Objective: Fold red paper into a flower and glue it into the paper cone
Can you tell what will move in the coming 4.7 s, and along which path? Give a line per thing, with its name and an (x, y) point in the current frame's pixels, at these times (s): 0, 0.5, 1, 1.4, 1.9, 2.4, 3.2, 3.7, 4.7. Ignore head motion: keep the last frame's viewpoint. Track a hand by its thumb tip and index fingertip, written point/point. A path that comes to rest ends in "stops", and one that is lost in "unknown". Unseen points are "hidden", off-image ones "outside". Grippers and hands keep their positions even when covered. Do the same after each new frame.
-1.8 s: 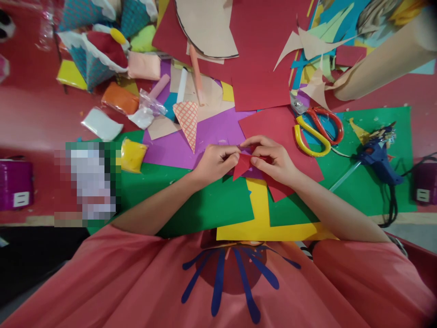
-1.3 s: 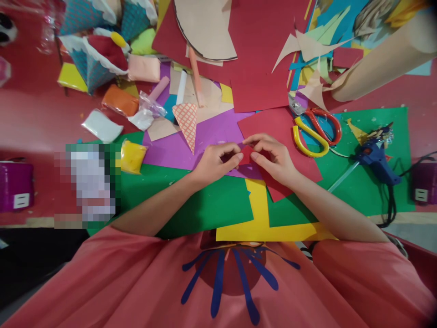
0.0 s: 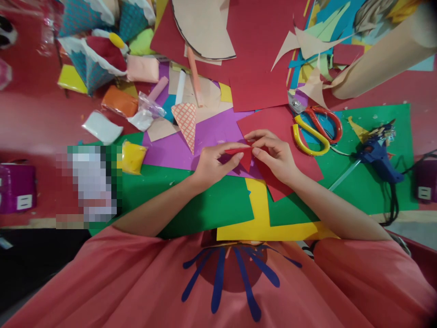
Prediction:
left hand: (244, 154)/(248, 148) (243, 153)/(250, 150) (244, 157)/(251, 151) (240, 159)/(253, 156) (240, 157)/(253, 156) (247, 158)/(242, 164) (242, 148)/(242, 146) (246, 148)/(234, 158) (253, 167)/(236, 175)
right hand: (251, 150)/(251, 156) (250, 151)/(251, 158) (251, 153)/(252, 158) (252, 150)/(251, 157) (251, 150)/(249, 157) (250, 150)/(252, 158) (246, 157)/(249, 160) (247, 156)/(249, 165) (247, 159)/(247, 168)

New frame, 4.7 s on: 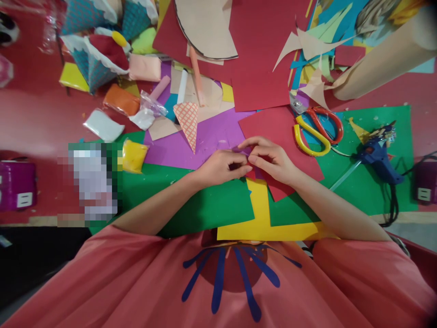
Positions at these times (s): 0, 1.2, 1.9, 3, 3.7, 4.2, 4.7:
small folded red paper petal: (249, 162) (249, 149) (225, 118) (211, 116) stops
red paper square: (262, 87) (262, 87) (262, 87) (249, 111) (250, 151) (247, 147) (250, 151)
left hand: (255, 167)/(237, 175) (248, 157)/(241, 153) (221, 122)/(216, 118) (232, 139)/(230, 124) (231, 134)/(229, 125) (232, 134)/(231, 119) (234, 156)/(242, 130)
right hand: (248, 158)/(248, 167) (257, 148)/(258, 154) (256, 144)/(250, 143) (260, 138)/(251, 118) (282, 162)/(272, 155) (273, 174)/(255, 161) (275, 161)/(261, 160)

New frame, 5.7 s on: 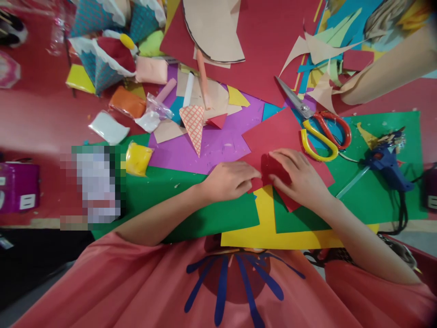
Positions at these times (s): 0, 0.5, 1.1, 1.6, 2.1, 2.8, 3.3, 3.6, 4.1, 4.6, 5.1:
red paper square: (257, 169) (258, 174) (258, 175) (259, 176) (252, 178) (252, 162) (253, 156) stops
left hand: (248, 175)/(258, 178) (243, 168)/(252, 172) (243, 168)/(253, 172) (243, 168)/(253, 172) (241, 163)/(249, 165) (255, 190)/(272, 178) (255, 188)/(266, 168) stops
right hand: (268, 175)/(266, 154) (269, 181)/(266, 167) (269, 180)/(265, 165) (279, 160)/(270, 152) (257, 185)/(255, 172) (267, 165)/(268, 172) (268, 160)/(268, 165) (269, 158)/(270, 165) stops

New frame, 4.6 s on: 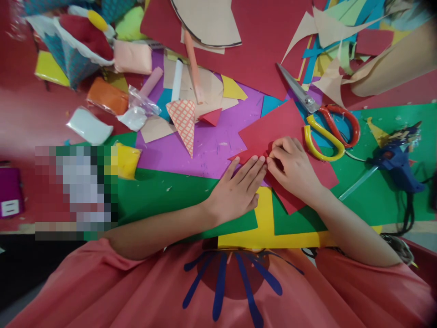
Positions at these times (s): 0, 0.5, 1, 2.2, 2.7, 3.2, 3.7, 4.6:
left hand: (254, 192)/(266, 166) (255, 192)/(267, 167) (256, 191)/(265, 167) (256, 192)/(267, 170) (256, 193)/(262, 167) (256, 191)/(261, 167) (243, 191)/(243, 166) (240, 190)/(237, 163)

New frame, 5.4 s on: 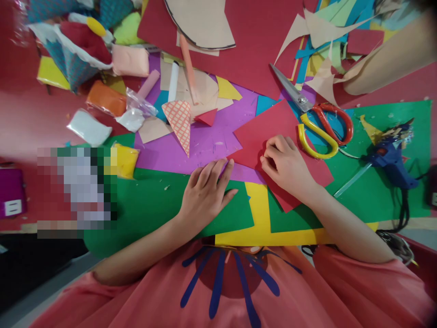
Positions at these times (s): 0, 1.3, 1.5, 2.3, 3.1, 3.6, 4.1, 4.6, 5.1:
red paper square: (249, 157) (249, 156) (249, 156) (252, 155) (258, 157) (263, 155) (256, 139) (250, 144) (249, 152)
left hand: (233, 187)/(233, 161) (235, 184)/(241, 163) (237, 184)/(245, 165) (243, 182)/(258, 168) (250, 189)/(271, 171) (249, 177)/(268, 164) (255, 141)/(249, 141) (251, 147)/(249, 138) (247, 146)/(255, 143)
right hand: (263, 156)/(263, 163) (263, 156)/(262, 162) (263, 156)/(263, 162) (270, 150)/(272, 160) (279, 143)/(283, 143) (275, 151)/(282, 153) (282, 122)/(276, 118) (255, 145)/(258, 144) (262, 143)/(264, 143)

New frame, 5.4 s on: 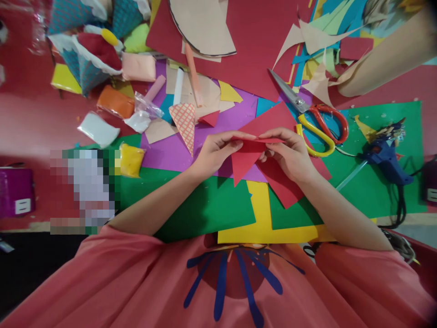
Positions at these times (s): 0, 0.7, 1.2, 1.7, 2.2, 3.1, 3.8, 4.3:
red paper square: (249, 152) (254, 156) (256, 156) (251, 155) (250, 156) (246, 154) (253, 144) (252, 146)
left hand: (245, 141)/(253, 139) (243, 144)/(237, 146) (240, 137)/(233, 149) (248, 141)/(248, 142) (246, 144)/(249, 143) (244, 134)/(242, 136) (253, 150)/(251, 145) (254, 157)/(247, 159)
right hand: (263, 142)/(262, 138) (267, 141)/(268, 143) (272, 143)/(269, 143) (270, 139)/(263, 137) (260, 140)/(267, 149) (248, 169)/(244, 140) (274, 132)/(270, 138) (269, 138)/(266, 124)

